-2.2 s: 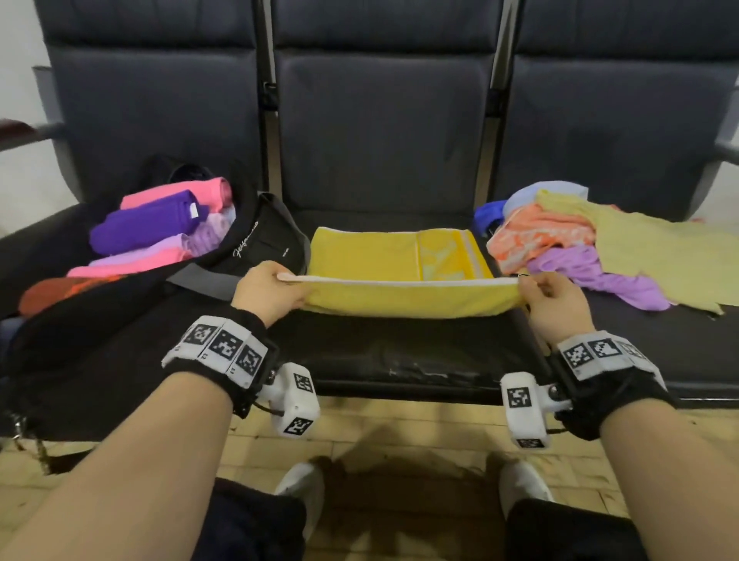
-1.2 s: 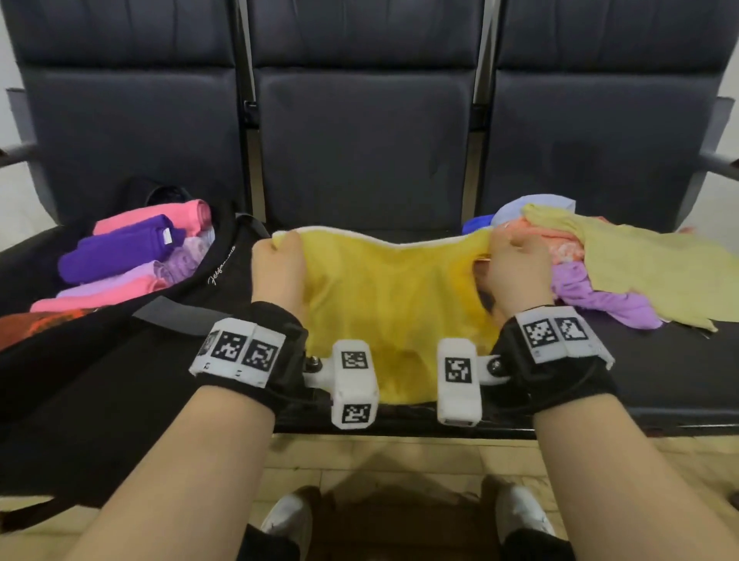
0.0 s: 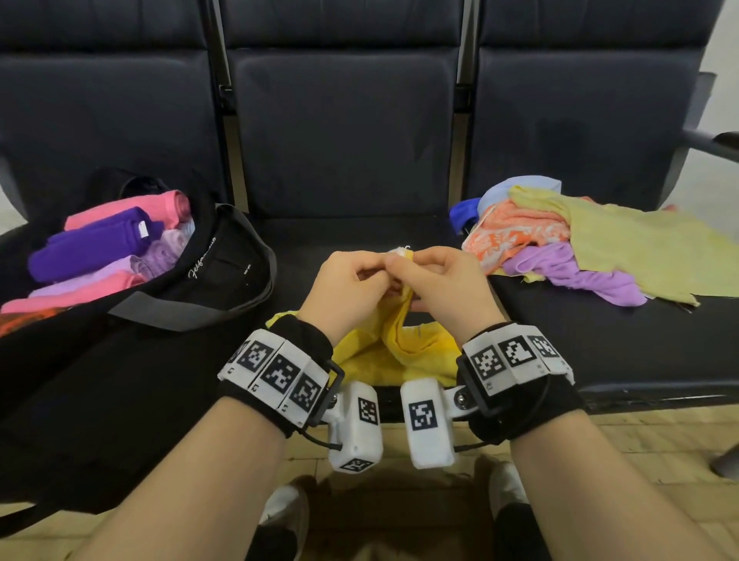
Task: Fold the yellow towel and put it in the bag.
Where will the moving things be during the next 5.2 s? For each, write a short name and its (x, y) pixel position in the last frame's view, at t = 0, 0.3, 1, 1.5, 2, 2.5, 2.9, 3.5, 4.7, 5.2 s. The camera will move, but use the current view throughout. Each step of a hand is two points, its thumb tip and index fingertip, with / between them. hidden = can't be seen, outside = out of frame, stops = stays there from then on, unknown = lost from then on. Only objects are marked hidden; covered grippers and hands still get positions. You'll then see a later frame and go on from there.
yellow towel with white trim: (393, 335) (388, 322) (395, 286) (389, 231) (398, 245) (466, 320) (390, 51) (376, 296) (376, 308) (376, 312)
left hand: (386, 278)/(407, 274) (367, 269)/(376, 258) (353, 283)/(332, 223) (348, 173)/(347, 147) outside outside outside (347, 360)/(338, 352) (342, 337)/(337, 342) (340, 352)/(350, 350)
right hand: (388, 255)/(392, 263) (402, 255)/(398, 253) (441, 216)/(422, 218) (475, 158)/(470, 150) (512, 27)/(494, 24) outside outside (436, 349)/(436, 339) (436, 336)/(432, 339) (426, 338)/(425, 332)

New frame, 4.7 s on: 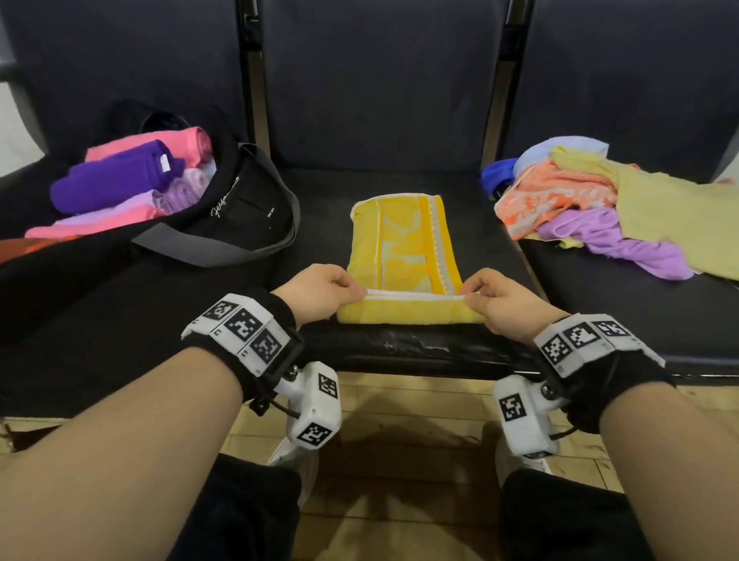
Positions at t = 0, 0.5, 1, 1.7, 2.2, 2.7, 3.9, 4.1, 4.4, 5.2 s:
yellow towel with white trim: (405, 260) (404, 264) (403, 266) (411, 273) (418, 291) (424, 292) (421, 305) (424, 304) (422, 304) (434, 258)
left hand: (368, 287)/(362, 292) (365, 302)/(376, 300) (368, 328)/(380, 311) (370, 278)/(369, 279) (377, 298)/(379, 289) (397, 348)/(393, 307) (369, 279)/(363, 286) (398, 281)/(385, 276) (387, 321)/(393, 278) (375, 238)/(380, 219)
right hand: (466, 294)/(461, 296) (455, 295)/(455, 289) (450, 326)/(445, 311) (473, 281)/(465, 268) (466, 298)/(464, 286) (455, 315)/(458, 316) (470, 288)/(470, 288) (473, 292)/(477, 296) (459, 272)/(473, 261) (452, 229)/(452, 237)

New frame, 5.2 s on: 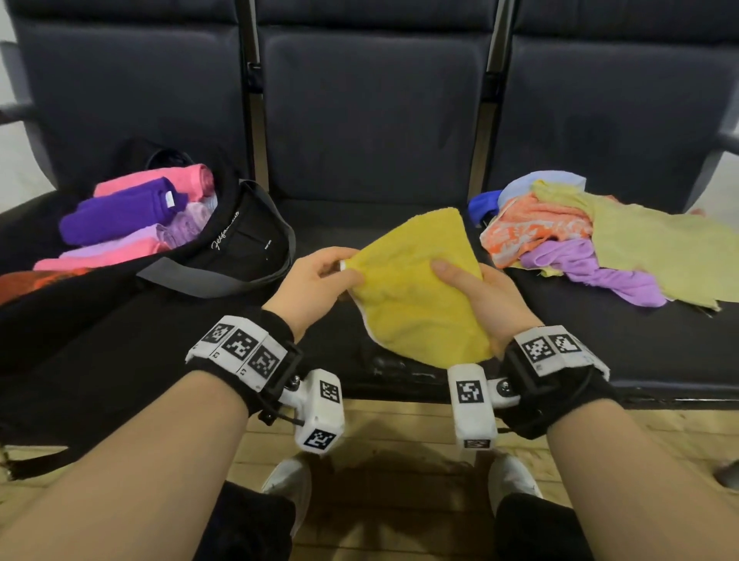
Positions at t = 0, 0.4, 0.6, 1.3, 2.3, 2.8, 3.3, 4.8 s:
yellow towel with white trim: (418, 289) (423, 291) (417, 296) (405, 321) (405, 331) (397, 336) (399, 329) (313, 218)
left hand: (363, 271)/(368, 253) (333, 253)/(343, 246) (369, 251)/(365, 240) (404, 348)/(397, 248) (357, 334)/(380, 309) (375, 297)/(356, 314) (387, 345)/(378, 317) (244, 253)/(250, 181)
right hand: (433, 264)/(435, 269) (446, 260)/(445, 267) (436, 269)/(433, 271) (423, 343)/(405, 305) (429, 345)/(425, 316) (442, 308)/(450, 301) (409, 323)/(425, 315) (393, 260)/(369, 176)

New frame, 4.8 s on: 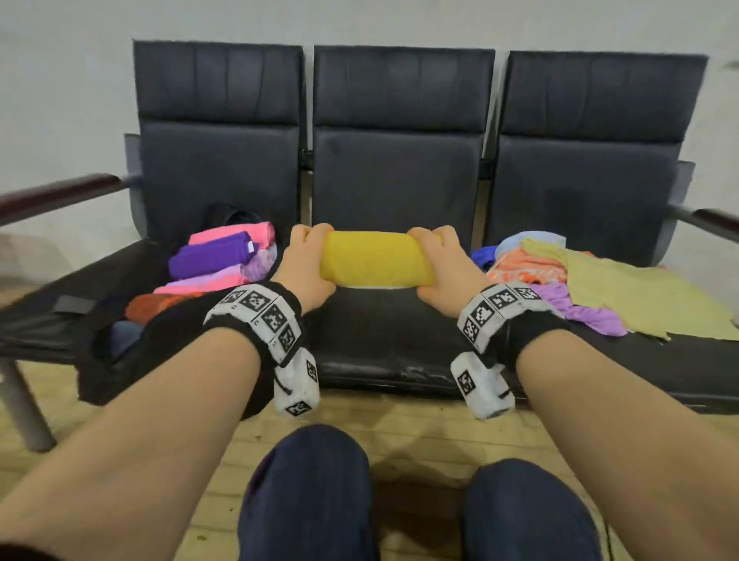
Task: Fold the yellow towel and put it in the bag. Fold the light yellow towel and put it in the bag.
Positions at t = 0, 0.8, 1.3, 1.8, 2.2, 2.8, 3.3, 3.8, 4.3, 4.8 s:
yellow towel with white trim: (376, 259) (213, 201) (198, 262) (207, 256) (207, 265) stops
left hand: (329, 280)/(335, 238) (170, 218)/(177, 185) (152, 278)/(169, 253) (173, 279)/(181, 255) (168, 273)/(169, 243) (188, 241)/(186, 253) (282, 221)/(279, 234) (470, 231)/(460, 225) (539, 255)/(542, 242) (569, 304)/(580, 293)
right hand: (420, 286)/(407, 237) (255, 219)/(243, 185) (225, 283)/(225, 249) (229, 265)/(231, 246) (213, 269)/(234, 242) (202, 198)/(212, 242) (310, 192)/(322, 240) (509, 258)/(521, 278) (594, 284)/(596, 282) (582, 300)/(585, 301)

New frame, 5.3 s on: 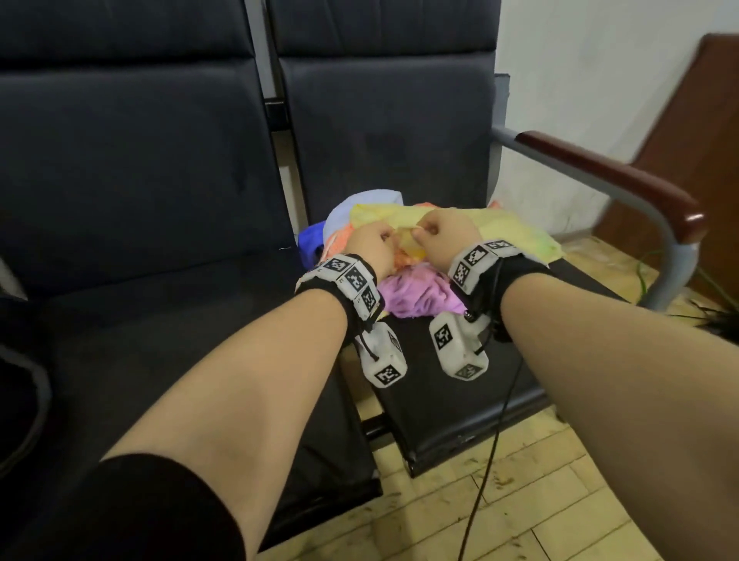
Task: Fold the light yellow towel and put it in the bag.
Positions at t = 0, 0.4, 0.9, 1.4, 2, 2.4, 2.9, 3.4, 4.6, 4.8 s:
light yellow towel: (485, 229) (378, 304) (342, 396) (317, 407) (339, 377) (346, 368) (346, 373) (350, 370) (328, 360) (323, 357)
left hand: (393, 235)/(396, 242) (267, 192)/(281, 200) (12, 387)/(3, 380) (90, 474)/(90, 420) (126, 426)/(158, 418) (59, 430)/(90, 412) (186, 471)/(183, 459) (218, 491)/(207, 494) outside (7, 431)/(20, 416)
right hand: (412, 231)/(415, 241) (308, 187)/(318, 189) (47, 364)/(53, 355) (111, 442)/(109, 437) (162, 436)/(157, 394) (222, 441)/(203, 402) (221, 446)/(199, 463) (240, 469)/(226, 449) (314, 389)/(315, 373) (292, 374)/(296, 375)

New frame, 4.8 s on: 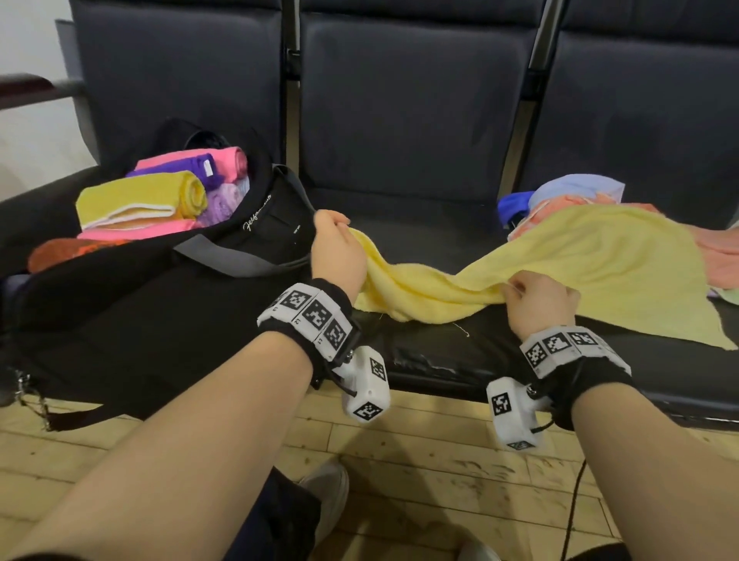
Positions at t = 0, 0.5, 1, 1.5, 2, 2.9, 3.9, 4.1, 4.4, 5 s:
light yellow towel: (566, 260) (548, 288) (546, 273) (429, 268) (436, 284) (460, 273) (428, 289) (431, 285) (448, 288) (430, 290)
left hand: (343, 221)/(349, 216) (433, 277)/(433, 275) (402, 223)/(413, 227) (312, 205)/(324, 217) (401, 258)/(392, 252) (413, 279)/(416, 282) (413, 295)/(413, 304) (396, 296)/(401, 301) (362, 292)/(360, 289) (312, 240)/(328, 237)
right hand: (508, 279)/(506, 285) (431, 271)/(429, 272) (485, 277)/(488, 276) (517, 291)/(514, 293) (493, 251)/(485, 253) (427, 284)/(412, 290) (432, 252)/(427, 274) (467, 231)/(458, 255) (537, 222)/(530, 248) (570, 260)/(559, 265)

